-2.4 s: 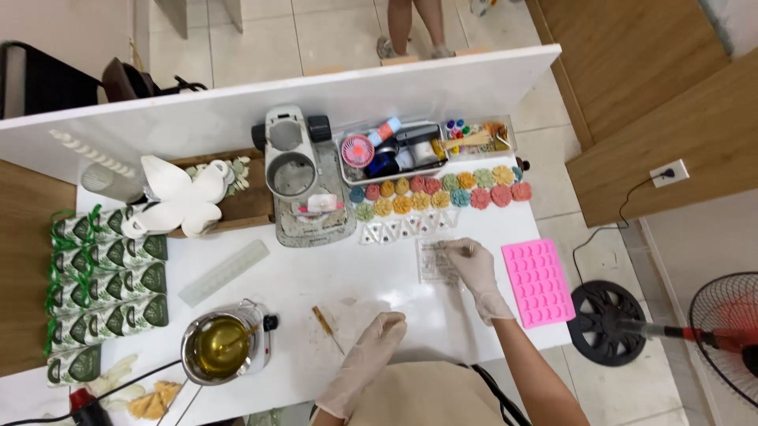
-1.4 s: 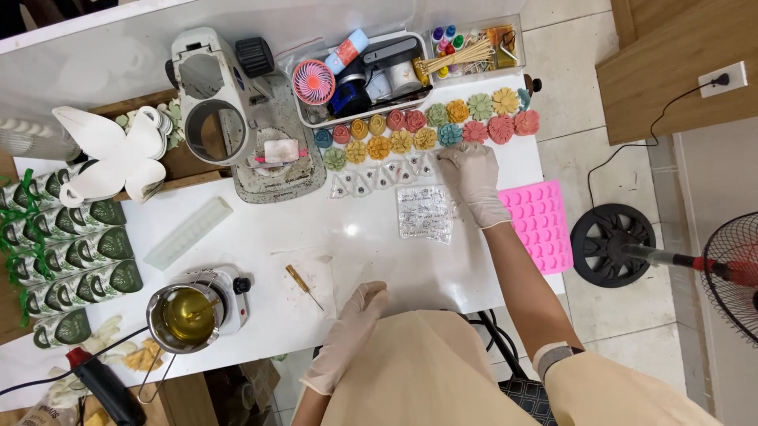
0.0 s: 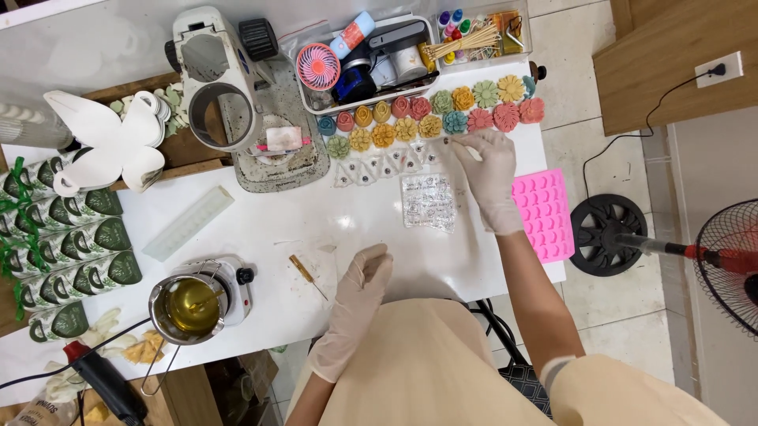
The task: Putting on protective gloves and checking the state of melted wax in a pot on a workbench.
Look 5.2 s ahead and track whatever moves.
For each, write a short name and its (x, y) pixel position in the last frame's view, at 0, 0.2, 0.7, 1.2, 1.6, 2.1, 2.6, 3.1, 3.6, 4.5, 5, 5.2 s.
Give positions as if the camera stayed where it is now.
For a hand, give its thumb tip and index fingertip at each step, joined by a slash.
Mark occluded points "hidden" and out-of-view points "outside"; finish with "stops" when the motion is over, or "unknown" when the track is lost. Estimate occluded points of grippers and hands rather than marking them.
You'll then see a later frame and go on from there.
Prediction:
tiny metal wick tab: hidden hidden (426, 288) (431, 289) (433, 279) (437, 276) (466, 156) hidden hidden hidden hidden hidden
left hand: (389, 266)/(385, 250) (425, 261)/(393, 210) (423, 298)/(419, 278) (420, 305)/(421, 289) (419, 293)/(416, 278) (423, 287)/(420, 270) (369, 281)/(355, 248) (375, 282)/(368, 251) (383, 278)/(378, 247) (380, 275)/(376, 247) (377, 273)/(373, 249) (376, 288)/(371, 263)
right hand: (454, 147)/(458, 141) (451, 214)/(453, 200) (440, 302)/(447, 286) (443, 299)/(445, 284) (445, 290)/(450, 267) (447, 283)/(454, 266) (473, 161)/(479, 158) (452, 147)/(452, 143) (458, 146)/(459, 141) (472, 140)/(476, 135) (431, 202)/(479, 191) (430, 206)/(473, 187)

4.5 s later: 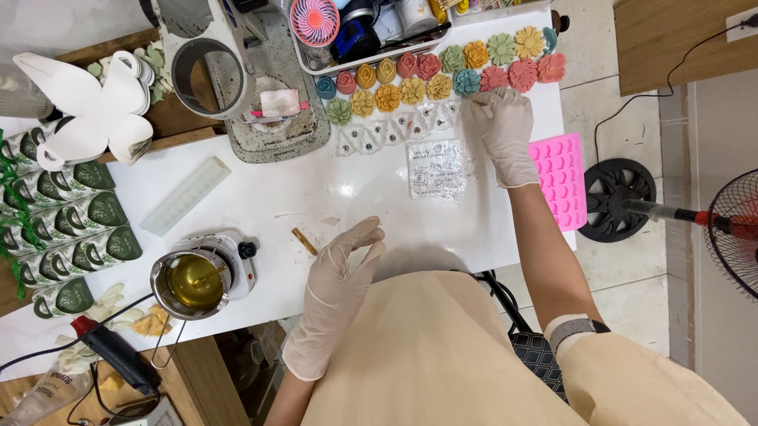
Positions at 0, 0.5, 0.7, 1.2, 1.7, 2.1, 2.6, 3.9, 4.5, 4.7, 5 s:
small printed plastic bag: (436, 169) (426, 169) (425, 171) (395, 224) (385, 223) (379, 214) (374, 185) (280, 66) (253, 64) stops
left hand: (381, 250)/(375, 221) (377, 247)/(372, 223) (377, 263)/(370, 238) (384, 244)/(354, 200) (369, 222)/(378, 209) (366, 215)/(368, 197) (347, 177)/(345, 164) (243, 163)/(250, 165) (301, 270)/(301, 261) (318, 275)/(303, 260) (314, 270)/(284, 262)
right hand: (472, 105)/(476, 100) (429, 173)/(479, 160) (428, 178)/(472, 157) (409, 221)/(412, 210) (390, 225)/(392, 204) (390, 217)/(392, 202) (391, 191)/(393, 178) (287, 51)/(282, 45) (373, 221)/(375, 214) (366, 238)/(373, 228) (356, 227)/(367, 216)

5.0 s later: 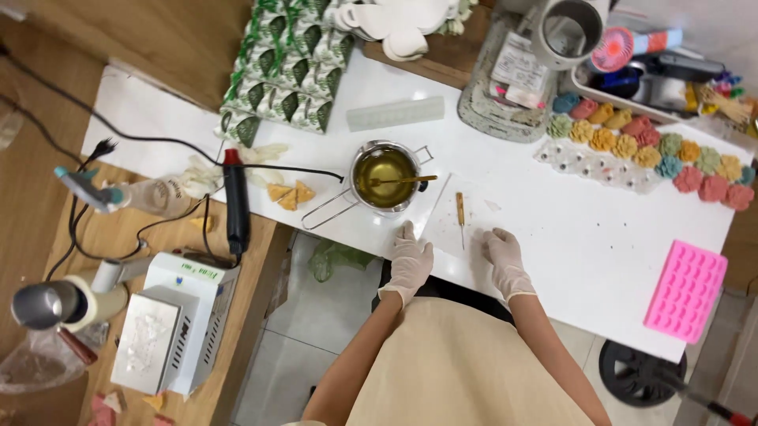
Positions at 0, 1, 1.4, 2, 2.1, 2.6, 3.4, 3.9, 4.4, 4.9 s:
steel melting pot with wire handle: (385, 176) (385, 176) (385, 176) (372, 173) (370, 175) (366, 179) (368, 180) (370, 180) stops
gold spoon: (405, 180) (405, 180) (400, 175) (357, 165) (362, 161) (344, 156) (358, 167) (371, 165) (379, 174) (392, 166)
left hand: (430, 244)/(406, 221) (389, 263)/(383, 256) (310, 245)/(312, 243) (331, 193)/(344, 205) (327, 195)/(341, 208) (326, 201)/(339, 210) (338, 218)/(349, 228) stops
right hand: (486, 233)/(492, 231) (482, 221)/(492, 211) (437, 166)/(448, 161) (378, 162)/(377, 157) (384, 155)/(384, 154) (360, 144)/(361, 142) (381, 158)/(379, 158) (397, 158)/(395, 160) (396, 165)/(395, 170) (406, 160)/(403, 159)

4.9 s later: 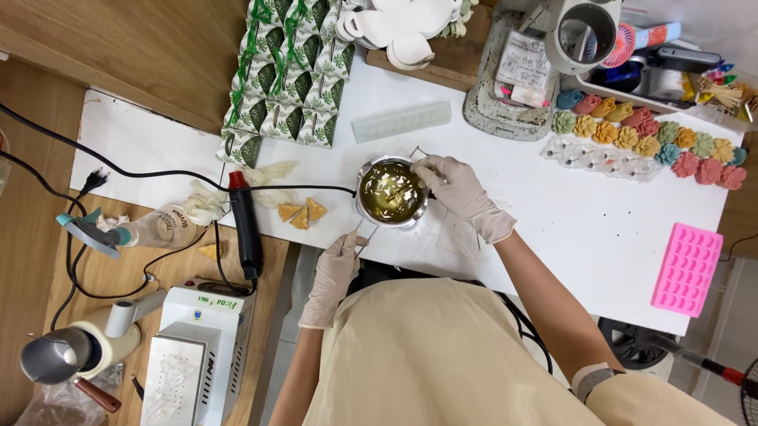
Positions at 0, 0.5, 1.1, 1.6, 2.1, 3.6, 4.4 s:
long translucent silicone mold: (402, 122) (384, 120) (480, 151) (409, 261) (485, 268) (654, 228) (644, 263)
left hand: (354, 236)/(367, 245) (287, 252)/(286, 243) (314, 247)/(314, 225) (415, 227)/(431, 227) (471, 243)/(499, 258) (563, 275)/(518, 212) (668, 322)/(675, 281)
right hand: (420, 172)/(415, 169) (418, 115)/(396, 101) (491, 167)/(483, 162) (468, 289)/(443, 272) (514, 221)/(493, 211) (720, 231)/(700, 210) (612, 218)/(584, 209)

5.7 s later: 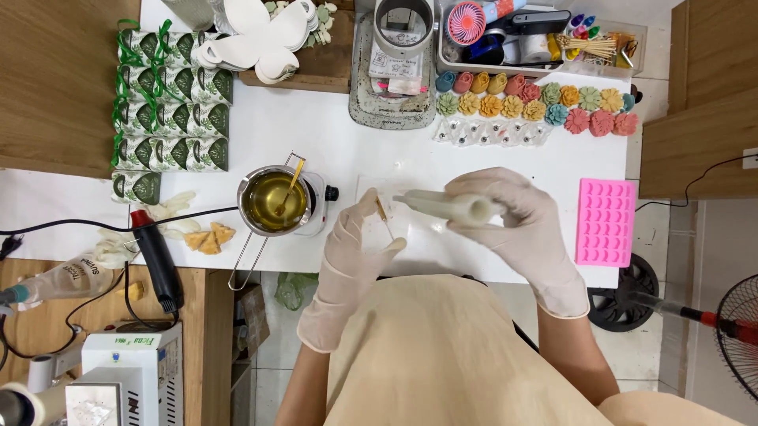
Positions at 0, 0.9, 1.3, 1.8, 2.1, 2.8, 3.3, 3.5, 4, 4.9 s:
long translucent silicone mold: (448, 207) (385, 269) (355, 285) (358, 287) (351, 280) (349, 276) (309, 281) (278, 298) (268, 312) (250, 316)
small white pad with pink stains: (404, 86) (404, 86) (404, 86) (404, 86) (404, 86) (395, 79) (408, 119) (367, 185) (332, 231) (321, 232)
left hand: (401, 244)/(371, 191) (386, 275)/(382, 253) (361, 290)/(350, 267) (366, 299)/(354, 272) (355, 290)/(349, 267) (358, 284)/(346, 265) (325, 277)/(304, 267) (291, 292)/(271, 289) (286, 307)/(259, 294) (263, 315)/(245, 301)
right hand: (461, 220)/(463, 190) (395, 291)/(375, 255) (405, 261)/(389, 233) (394, 235)/(379, 213) (423, 114)/(425, 102) (409, 77)/(430, 61) (425, 119)/(424, 110) (387, 178)/(383, 166) (341, 220)/(339, 211) (333, 164)/(334, 168)

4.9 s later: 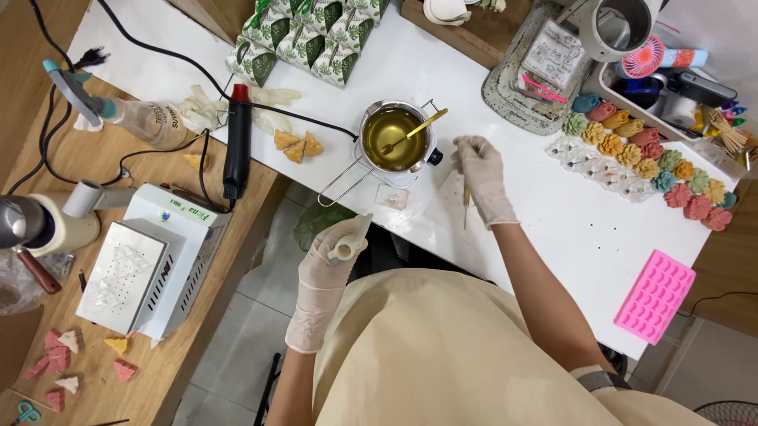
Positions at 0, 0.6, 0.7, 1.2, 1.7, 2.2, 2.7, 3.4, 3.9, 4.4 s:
long translucent silicone mold: (351, 241) (336, 240) (332, 240) (355, 219) (385, 207) (393, 196) (403, 202) (397, 197) (396, 198) (384, 198)
left hand: (361, 247)/(354, 225) (342, 247)/(340, 232) (339, 246)/(336, 230) (367, 226)/(358, 205) (399, 210)/(392, 189) (404, 199)/(397, 185) (417, 205)/(398, 184) (410, 199)/(395, 178) (406, 200)/(395, 179) (386, 213)/(380, 187)
right hand: (461, 141)/(455, 145) (433, 104)/(426, 101) (433, 107)/(427, 103) (443, 127)/(439, 123) (449, 116)/(443, 110) (457, 133)/(455, 121) (410, 96)/(401, 88) (400, 102)/(392, 95) (439, 206)/(435, 201) (392, 199)/(392, 197)

